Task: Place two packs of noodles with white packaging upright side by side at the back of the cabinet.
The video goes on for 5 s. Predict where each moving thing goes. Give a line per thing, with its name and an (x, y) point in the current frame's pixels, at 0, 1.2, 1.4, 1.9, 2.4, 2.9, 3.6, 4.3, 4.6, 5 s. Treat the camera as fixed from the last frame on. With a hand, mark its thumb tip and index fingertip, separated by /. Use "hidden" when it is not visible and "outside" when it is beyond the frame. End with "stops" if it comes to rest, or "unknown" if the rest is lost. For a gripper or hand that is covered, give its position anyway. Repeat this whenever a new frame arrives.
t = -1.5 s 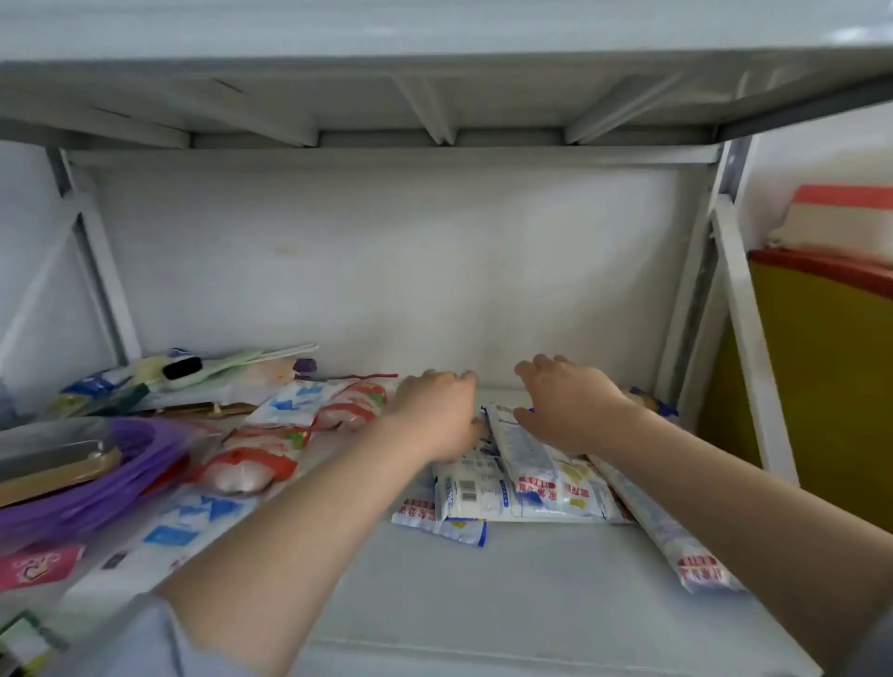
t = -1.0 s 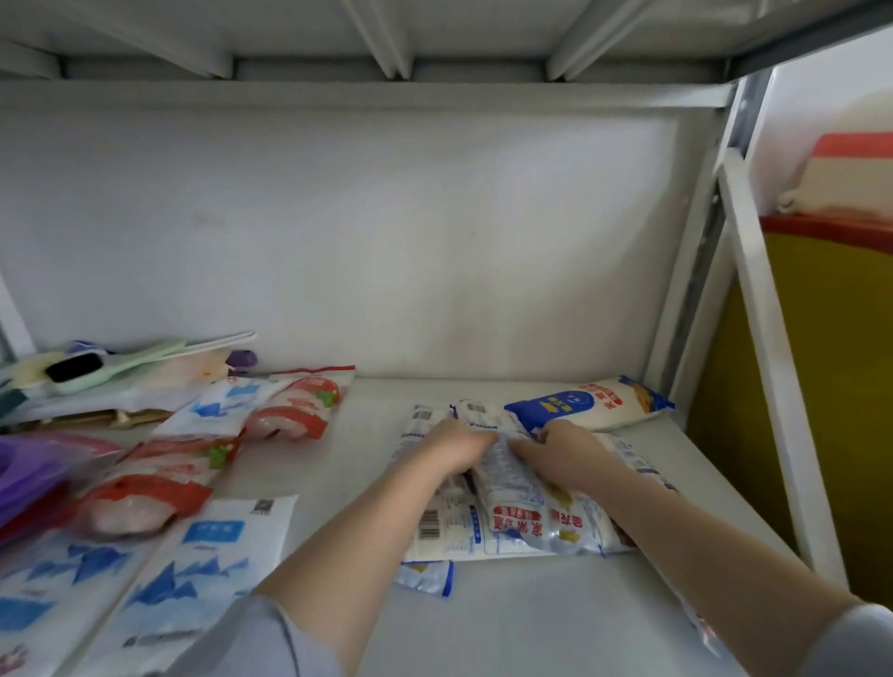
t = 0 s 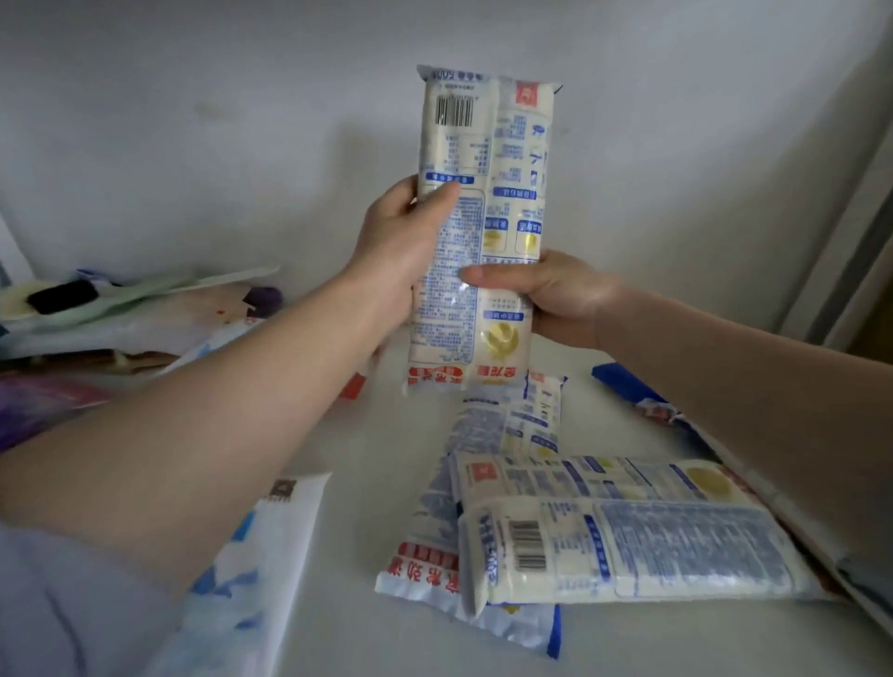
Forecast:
white noodle pack: (480, 230) (440, 247) (435, 243) stops
left hand: (457, 183)/(463, 183) (425, 158)/(430, 163) (415, 154)/(421, 151) (389, 146)/(397, 149) (413, 323)/(415, 311) (412, 330)/(416, 312) (407, 326)/(408, 314) (410, 354)/(401, 347) (451, 377)/(439, 373) (488, 434)/(445, 442)
right hand: (464, 285)/(449, 264) (439, 174)/(445, 186) (437, 158)/(442, 174) (428, 137)/(457, 169) (442, 324)/(442, 312) (443, 323)/(440, 308) (449, 326)/(447, 313) (467, 345)/(485, 329) (512, 380)/(531, 363) (529, 428)/(576, 440)

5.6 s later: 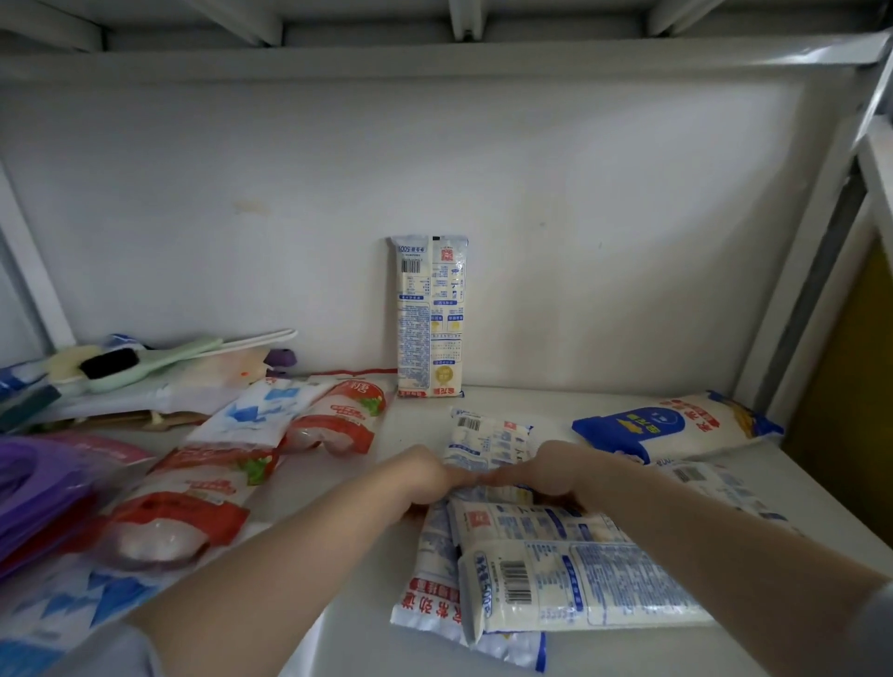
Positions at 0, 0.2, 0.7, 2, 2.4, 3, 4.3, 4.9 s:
white noodle pack: (472, 503) (453, 485) (437, 354) (451, 397) (455, 395) (507, 343) (501, 316) (500, 318)
left hand: (486, 473)/(449, 485) (462, 452)/(451, 455) (428, 309)/(424, 296) (445, 373)/(443, 364) (430, 501)/(441, 454) (483, 434)/(484, 399) (482, 389)/(481, 370) (467, 381)/(473, 388)
right hand: (479, 471)/(522, 483) (457, 444)/(482, 459) (438, 337)/(444, 314) (490, 250)/(472, 301) (464, 498)/(447, 464) (511, 435)/(505, 412) (509, 393)/(500, 373) (511, 395)/(506, 376)

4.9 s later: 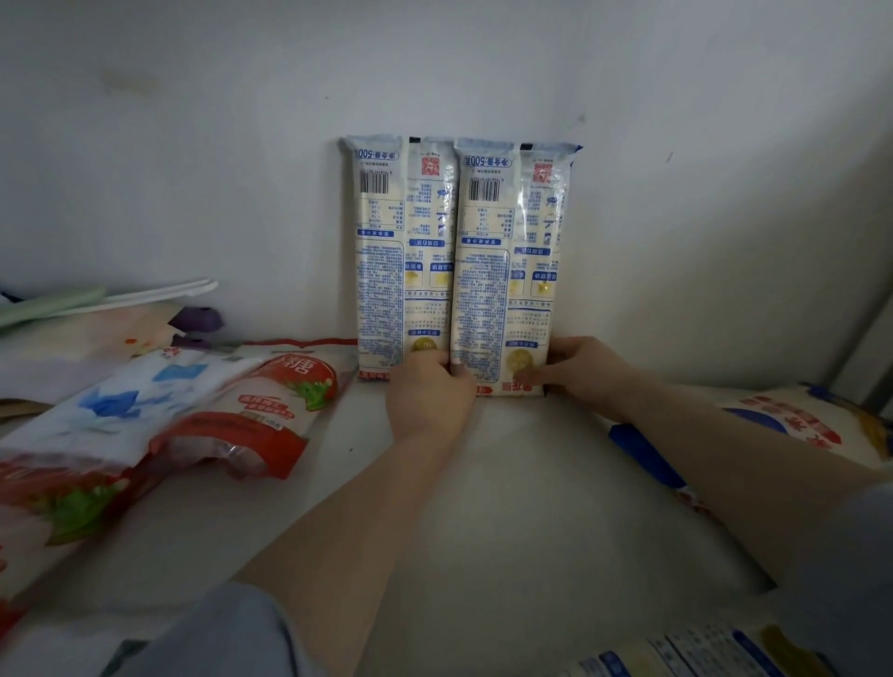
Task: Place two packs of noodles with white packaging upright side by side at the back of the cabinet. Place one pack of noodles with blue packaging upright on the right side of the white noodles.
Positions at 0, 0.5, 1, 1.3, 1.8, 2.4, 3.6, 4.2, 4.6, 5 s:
blue noodle pack: (774, 433) (774, 433) (774, 433) (774, 433) (774, 433) (774, 433) (774, 433) (774, 433) (768, 444) (750, 443)
left hand: (455, 360)/(464, 369) (453, 366)/(457, 376) (453, 361)/(455, 365) (450, 360)/(453, 362) (447, 363)/(450, 359) (449, 363)/(450, 363) (561, 491)/(538, 471) (754, 442)/(696, 402) (770, 420)/(693, 416) (782, 431)/(692, 443)
right hand: (518, 381)/(511, 353) (521, 377)/(516, 353) (522, 375)/(518, 352) (541, 287)/(561, 292) (466, 121)/(474, 135) (470, 128)/(484, 146) (694, 479)/(646, 409) outside (844, 469)/(847, 473) (811, 436)/(808, 456)

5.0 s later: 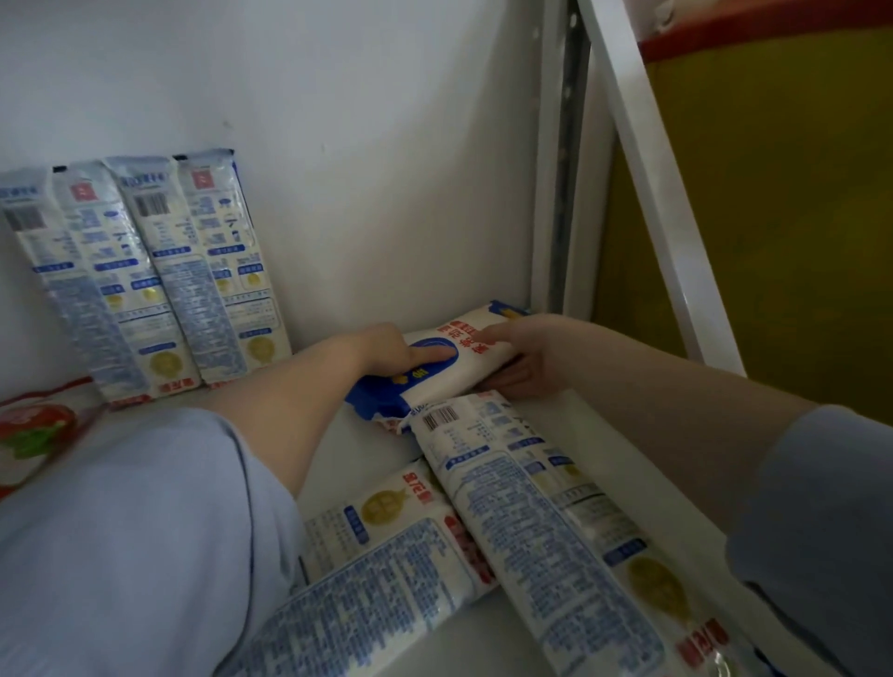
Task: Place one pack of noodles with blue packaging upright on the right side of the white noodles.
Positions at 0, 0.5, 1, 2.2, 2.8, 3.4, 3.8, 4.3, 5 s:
blue noodle pack: (440, 363) (406, 319) (246, 330) (221, 339) (220, 342) (234, 347) (244, 347) (279, 344) (323, 260)
left hand: (458, 347)/(401, 376) (408, 311)/(388, 315) (245, 289)/(235, 275) (138, 186)/(147, 194) (126, 189)/(147, 185) (121, 195)/(132, 182) (96, 189)/(173, 234) (259, 492)/(268, 430) (326, 379)/(312, 347)
right hand: (466, 345)/(491, 359) (401, 306)/(428, 294) (230, 283)/(266, 259) (204, 130)/(216, 189) (205, 200)/(221, 225) (249, 467)/(258, 427) (257, 469)/(269, 431) (271, 476)/(277, 424) (339, 371)/(335, 342)

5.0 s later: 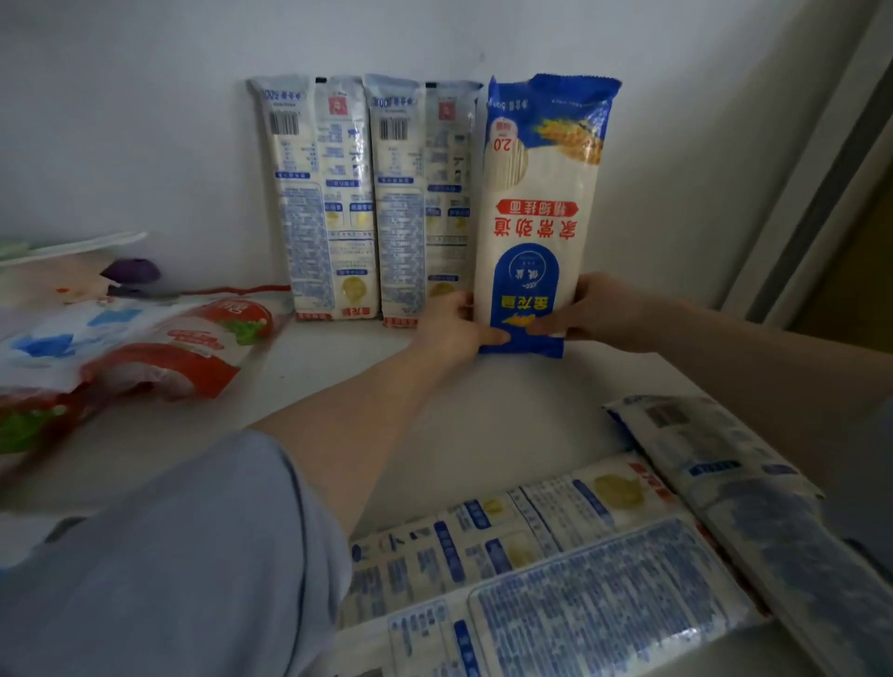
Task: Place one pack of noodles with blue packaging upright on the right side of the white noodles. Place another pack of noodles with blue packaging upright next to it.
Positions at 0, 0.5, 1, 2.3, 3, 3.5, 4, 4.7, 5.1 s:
blue noodle pack: (537, 216) (528, 210) (524, 209) (525, 206) (519, 205) (518, 207) (533, 205) stops
left hand: (510, 340)/(493, 305) (500, 316)/(493, 311) (473, 305)/(473, 305) (468, 304)/(477, 310) (465, 306)/(476, 317) (463, 305)/(474, 315) (481, 331)/(468, 318) (675, 493)/(635, 478) (781, 576)/(767, 499)
right hand: (529, 336)/(522, 304) (524, 311)/(519, 285) (523, 309)/(522, 289) (499, 284)/(514, 269) (505, 109)/(564, 132) (513, 83)/(570, 123) (556, 276)/(590, 273) (786, 504)/(766, 411) (855, 649)/(853, 536)

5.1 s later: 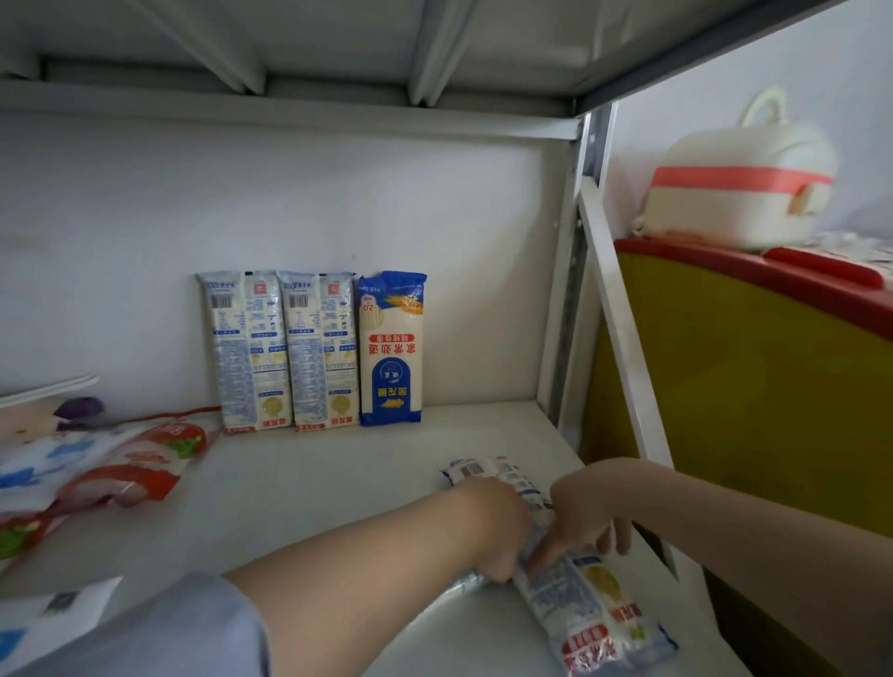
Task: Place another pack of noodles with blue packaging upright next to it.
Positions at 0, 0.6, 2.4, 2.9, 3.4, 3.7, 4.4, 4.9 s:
blue noodle pack with white back: (558, 563) (552, 562) (487, 437) (450, 379) (436, 413) (436, 412) (433, 419) (438, 414)
left hand: (506, 549)/(514, 511) (522, 563)/(542, 490) (468, 443)/(466, 435) (441, 376)/(447, 381) (439, 389)/(431, 375) (436, 339)/(430, 328) (429, 449)/(419, 412) (410, 526)/(417, 489)
right hand: (525, 574)/(560, 525) (511, 591)/(517, 527) unknown

